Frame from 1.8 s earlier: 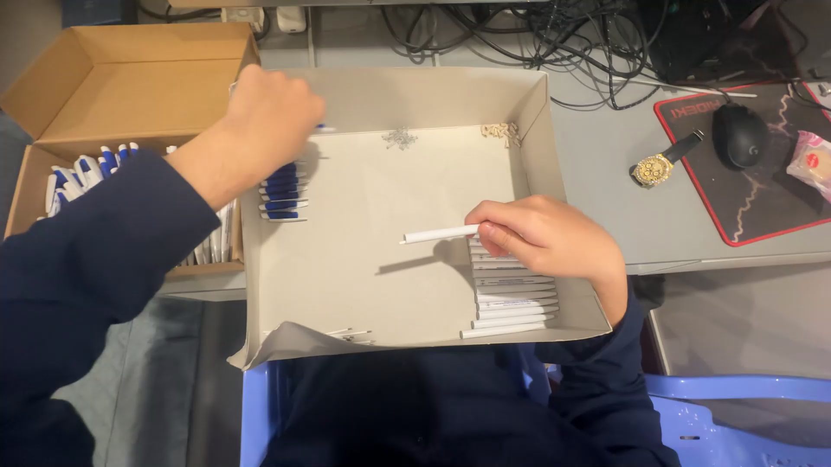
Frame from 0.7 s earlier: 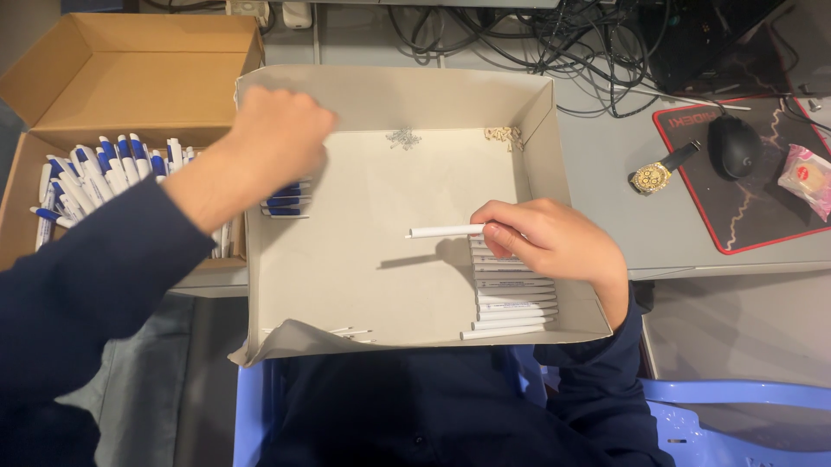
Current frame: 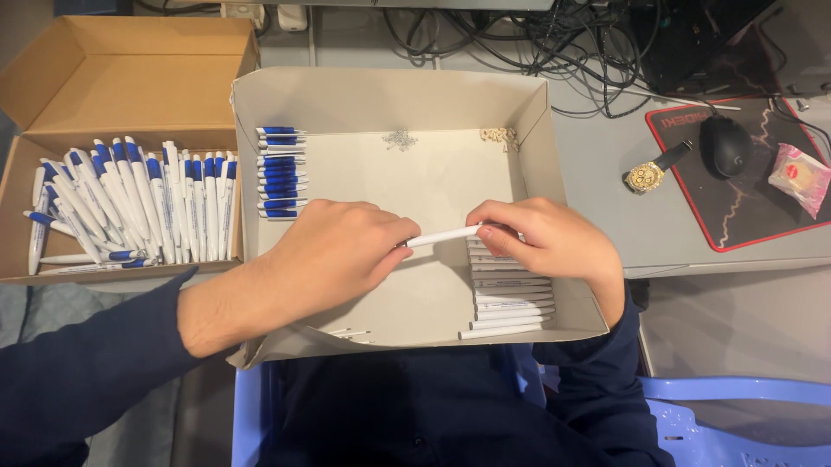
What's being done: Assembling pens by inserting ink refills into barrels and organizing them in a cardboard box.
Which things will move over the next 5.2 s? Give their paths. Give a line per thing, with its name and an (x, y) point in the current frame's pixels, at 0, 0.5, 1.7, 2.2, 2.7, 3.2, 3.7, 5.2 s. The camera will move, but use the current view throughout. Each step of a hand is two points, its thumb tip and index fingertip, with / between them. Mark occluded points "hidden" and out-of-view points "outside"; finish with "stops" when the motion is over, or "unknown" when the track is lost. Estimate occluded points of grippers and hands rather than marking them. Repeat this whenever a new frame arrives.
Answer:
white pen barrel: (449, 235) (458, 242) (464, 232) (466, 229) (466, 223) (466, 218) (486, 224) hidden
thin white ink refill: (404, 244) hidden (395, 230) (378, 224) (366, 219) (355, 224) (356, 230) (373, 234)
small metal spring: hidden hidden hidden (411, 227) (399, 220) (390, 225) (390, 232) (410, 236)
left hand: (400, 251)/(396, 252) (406, 247)/(400, 256) (344, 230)/(346, 229) (324, 221)/(323, 223) (313, 217)/(309, 219) (307, 219)/(301, 222) (305, 223)/(303, 222) (322, 227)/(316, 229)
right hand: (485, 225)/(474, 238) (478, 246)/(471, 235) (482, 228)/(471, 234) (485, 226)/(475, 233) (484, 224)/(472, 224) (482, 219)/(480, 217) (498, 217)/(496, 219) (431, 235)/(434, 233)

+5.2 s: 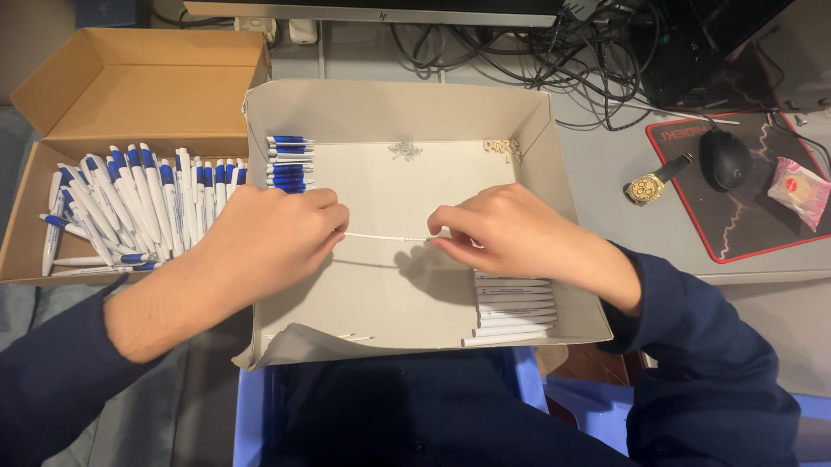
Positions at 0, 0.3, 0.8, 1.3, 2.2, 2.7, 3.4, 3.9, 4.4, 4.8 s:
thin white ink refill: (382, 237) (383, 237) (373, 242) (334, 299) (327, 327) (338, 335) stops
left hand: (331, 230)/(325, 232) (332, 230)/(325, 234) (322, 236)/(317, 242) (299, 267)/(298, 274) (318, 309)/(316, 319) (310, 324)/(313, 334) (403, 260)/(406, 261) (403, 253)/(402, 258) (384, 155)/(377, 169) (391, 142)/(384, 150)
right hand: (438, 240)/(441, 238) (440, 239)/(440, 238) (446, 238)/(447, 238) (443, 241)/(444, 240) (442, 245)/(443, 246) (440, 246)/(442, 249) (442, 251)/(444, 253) (442, 251)/(444, 252) (442, 263)/(445, 266) (442, 265)/(447, 269)

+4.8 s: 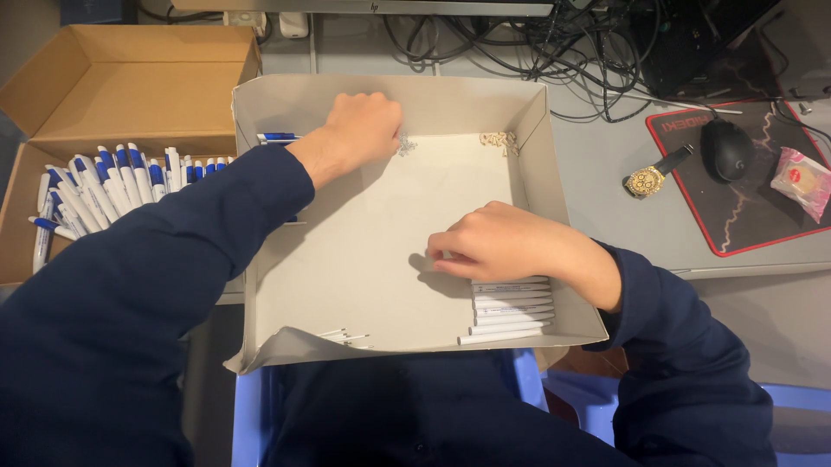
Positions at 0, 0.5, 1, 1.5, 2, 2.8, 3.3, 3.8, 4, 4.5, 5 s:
white and blue ballpoint pen: hidden hidden hidden hidden (216, 212) (215, 192) (149, 84) (382, 229) (408, 244) (423, 255) (422, 254)
left hand: (387, 138)/(379, 146) (379, 129)/(377, 137) (263, 97)/(265, 107) (228, 176)/(215, 176) (219, 184)/(216, 202) (217, 171)/(212, 194) (144, 74)/(98, 50) (349, 245)/(341, 237) (368, 258)/(368, 245) (356, 273)/(367, 256) (366, 272)/(375, 257)
right hand: (439, 263)/(444, 267) (449, 259)/(447, 264) (458, 245)/(451, 256) (454, 248)/(451, 259) (455, 246)/(452, 258) (455, 246)/(453, 258) (458, 236)/(443, 241) (462, 272)/(437, 222) (469, 255)/(455, 251) (481, 247)/(478, 265) (484, 245)/(486, 268)

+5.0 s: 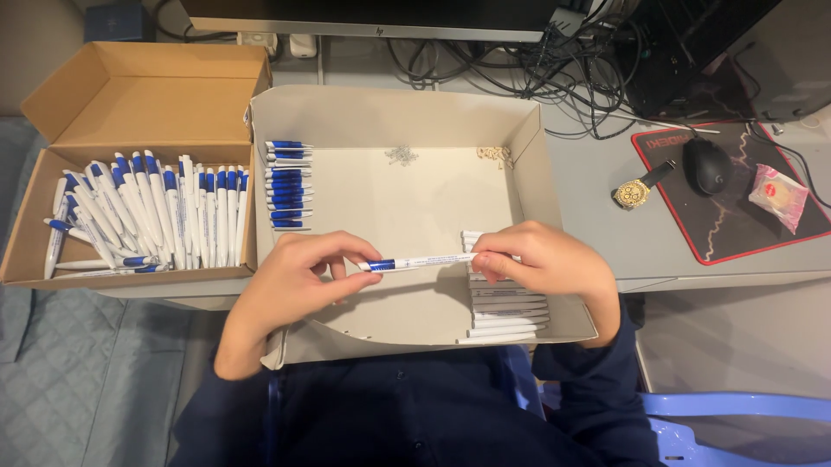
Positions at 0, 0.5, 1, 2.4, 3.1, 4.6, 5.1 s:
left hand: (370, 279)/(378, 263) (371, 276)/(379, 260) (373, 275)/(381, 263) (374, 267)/(381, 269) (374, 267)/(378, 286) (378, 270)/(390, 251) (377, 272)/(390, 257)
right hand: (482, 254)/(483, 276) (482, 247)/(489, 275) (480, 247)/(498, 278) (482, 250)/(498, 280) (479, 250)/(494, 278) (482, 245)/(502, 271) (481, 246)/(493, 271)

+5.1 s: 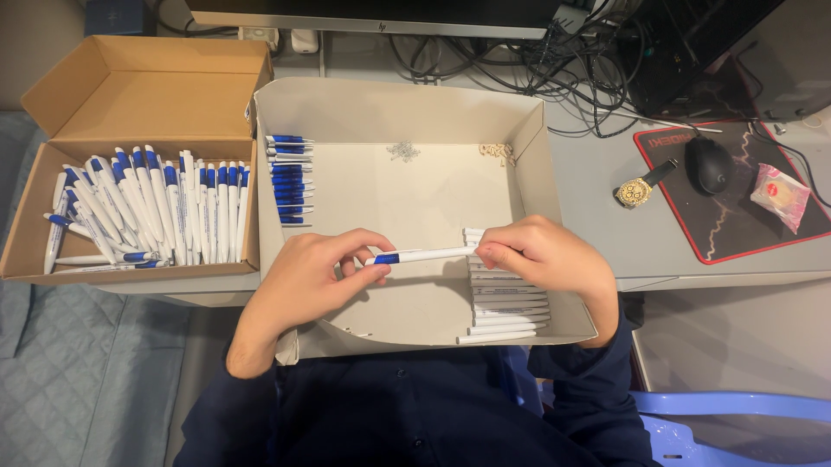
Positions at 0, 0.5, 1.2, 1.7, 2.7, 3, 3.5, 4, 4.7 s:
left hand: (379, 269)/(391, 254) (377, 267)/(391, 257) (379, 266)/(392, 259) (378, 266)/(391, 259) (379, 266)/(390, 269) (379, 265)/(389, 271) (379, 267)/(389, 275) (384, 275)/(397, 248) (380, 271)/(391, 254)
right hand: (483, 244)/(494, 269) (482, 245)/(484, 265) (481, 246)/(478, 263) (482, 248)/(481, 265) (481, 251)/(480, 262) (481, 254)/(479, 261) (481, 255)/(472, 255) (483, 243)/(486, 265) (486, 244)/(485, 266)

